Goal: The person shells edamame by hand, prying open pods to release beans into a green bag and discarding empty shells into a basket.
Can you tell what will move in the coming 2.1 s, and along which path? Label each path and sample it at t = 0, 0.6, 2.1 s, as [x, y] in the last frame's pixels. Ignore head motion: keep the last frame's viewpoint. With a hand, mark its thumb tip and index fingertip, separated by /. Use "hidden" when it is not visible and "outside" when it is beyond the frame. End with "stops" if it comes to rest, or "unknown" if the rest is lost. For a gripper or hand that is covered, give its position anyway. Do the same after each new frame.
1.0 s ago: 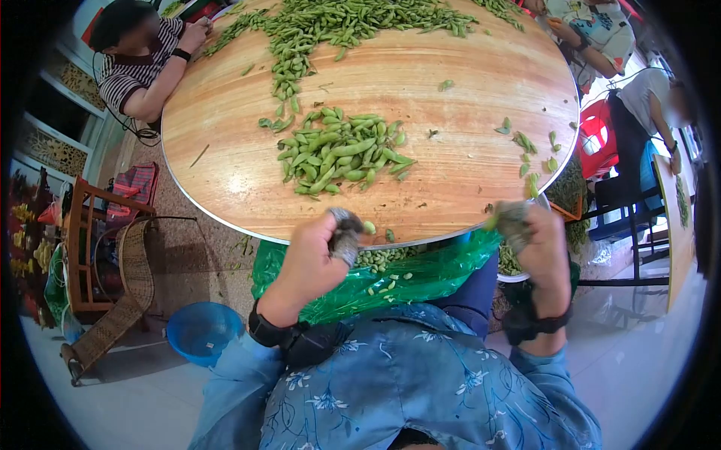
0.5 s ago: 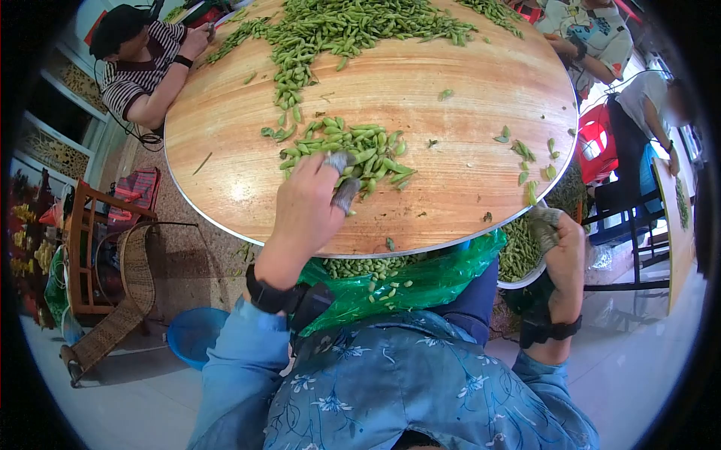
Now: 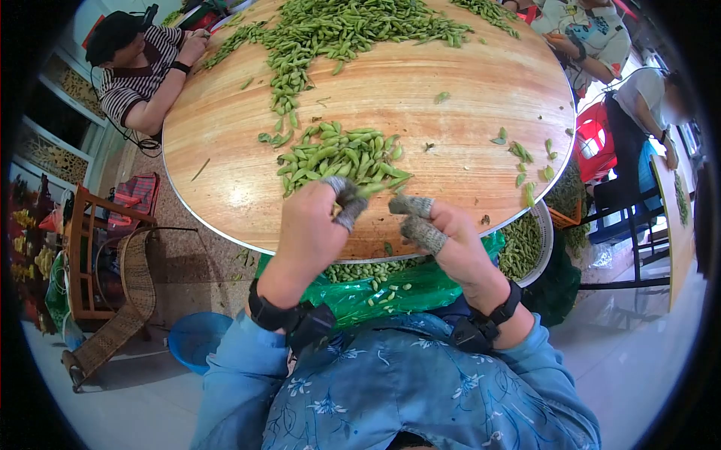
green edamame pod: [371, 189] [382, 220] [388, 226]
left hand: [358, 203]/[345, 189] [377, 242]/[368, 225] [377, 253]/[372, 243]
right hand: [407, 224]/[398, 209] [406, 224]/[398, 228] [399, 238]/[392, 237]

